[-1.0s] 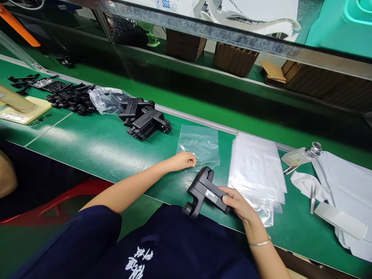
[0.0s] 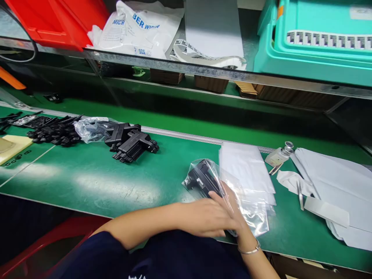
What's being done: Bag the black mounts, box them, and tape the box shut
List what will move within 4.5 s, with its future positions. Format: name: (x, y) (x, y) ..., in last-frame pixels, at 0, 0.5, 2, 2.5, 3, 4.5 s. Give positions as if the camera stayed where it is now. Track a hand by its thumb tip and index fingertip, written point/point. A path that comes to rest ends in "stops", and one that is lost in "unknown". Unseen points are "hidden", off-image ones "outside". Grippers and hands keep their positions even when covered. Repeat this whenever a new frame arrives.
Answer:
black plastic mount: (204, 179) (205, 187) hidden hidden hidden hidden
white label backing paper: (327, 211) (327, 211) (327, 211) (327, 211) (327, 211) (190, 198)
left hand: (226, 229)/(239, 226) (199, 186)/(205, 162) (252, 235)/(255, 231) (244, 234)/(248, 231) (236, 227)/(242, 224) (159, 209)/(165, 197)
right hand: (212, 192)/(213, 179) (248, 202)/(257, 175) unknown

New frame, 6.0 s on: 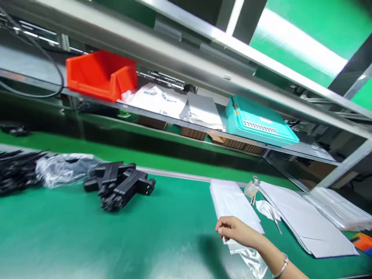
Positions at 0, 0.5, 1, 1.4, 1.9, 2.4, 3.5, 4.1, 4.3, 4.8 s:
barcode label strip: (260, 128) (260, 128) (250, 129) (247, 132) (212, 183) (211, 187) (229, 204) (230, 206) (228, 204) (228, 199)
right hand: (217, 233)/(216, 234) (225, 130)/(225, 134) (256, 126)/(256, 126) (267, 129)/(267, 132) (234, 199)/(232, 204) (234, 204)/(231, 208) (245, 185)/(240, 188) (243, 187)/(244, 190) (243, 189)/(242, 193) (242, 191)/(242, 195)

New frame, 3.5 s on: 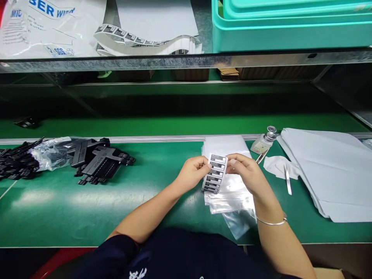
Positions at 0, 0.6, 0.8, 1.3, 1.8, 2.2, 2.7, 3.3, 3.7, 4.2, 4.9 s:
barcode label strip: (215, 173) (216, 175) (214, 172) (215, 167) (215, 171) (210, 172) (207, 175) (209, 174) (210, 172) (262, 194) (276, 191)
left hand: (215, 166)/(207, 172) (217, 168)/(213, 171) (213, 165)/(213, 167) (214, 172)/(215, 174) (214, 175)/(215, 176) (210, 170)/(212, 171) (208, 173)/(212, 172) (208, 177)/(213, 177) (208, 189)/(215, 188) (244, 166)/(241, 167) (271, 202)/(274, 190)
right hand: (228, 160)/(223, 161) (225, 162)/(226, 167) (224, 165)/(223, 169) (222, 168)/(223, 173) (221, 172)/(222, 176) (217, 177)/(220, 182) (214, 179)/(216, 185) (213, 183)/(217, 188) (224, 174)/(225, 178) (274, 206)/(271, 210) (288, 206)/(286, 200)

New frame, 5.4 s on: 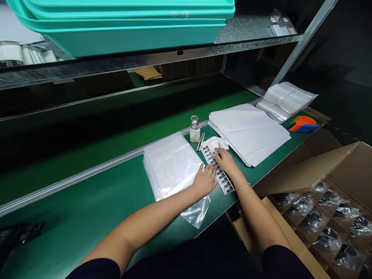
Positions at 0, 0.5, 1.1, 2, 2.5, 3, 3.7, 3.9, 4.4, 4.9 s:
cardboard box with dividers: (323, 221) (323, 221) (323, 221) (323, 221) (322, 222) (317, 220) (328, 222) (330, 224) (321, 219) (317, 214)
left hand: (219, 180)/(216, 167) (179, 194)/(181, 179) (172, 194)/(173, 181) (166, 195)/(171, 175) (293, 259)/(310, 252) (309, 273)/(319, 254) (299, 244)/(294, 228) (292, 233)/(290, 218) (311, 257)/(305, 233) outside
right hand: (217, 154)/(214, 149) (234, 198)/(229, 194) (196, 186)/(198, 173) (202, 191)/(199, 175) outside outside outside outside outside outside

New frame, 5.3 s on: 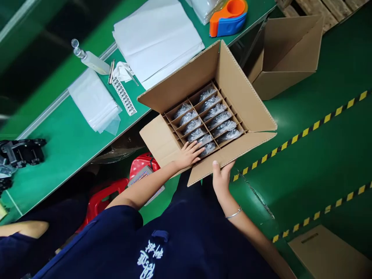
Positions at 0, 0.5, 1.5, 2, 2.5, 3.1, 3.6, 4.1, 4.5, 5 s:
left hand: (199, 159)/(203, 149) (215, 154)/(220, 143) (197, 131)/(200, 120) (184, 163)/(185, 154) (190, 124)/(190, 113) (187, 129)/(188, 122) (185, 126)/(184, 126) (188, 142)/(191, 134) (190, 145)/(192, 138) (198, 158)/(205, 152)

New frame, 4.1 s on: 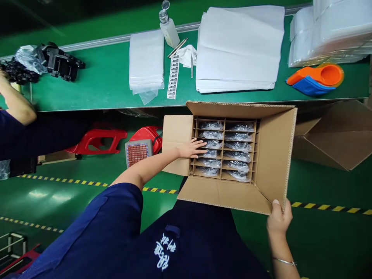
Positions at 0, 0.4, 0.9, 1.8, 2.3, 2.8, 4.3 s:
left hand: (199, 156)/(206, 150) (198, 159)/(204, 153) (197, 174)/(207, 173) (203, 178)/(210, 182) (202, 175)/(210, 177) (202, 176)/(210, 177) (227, 175)/(236, 177)

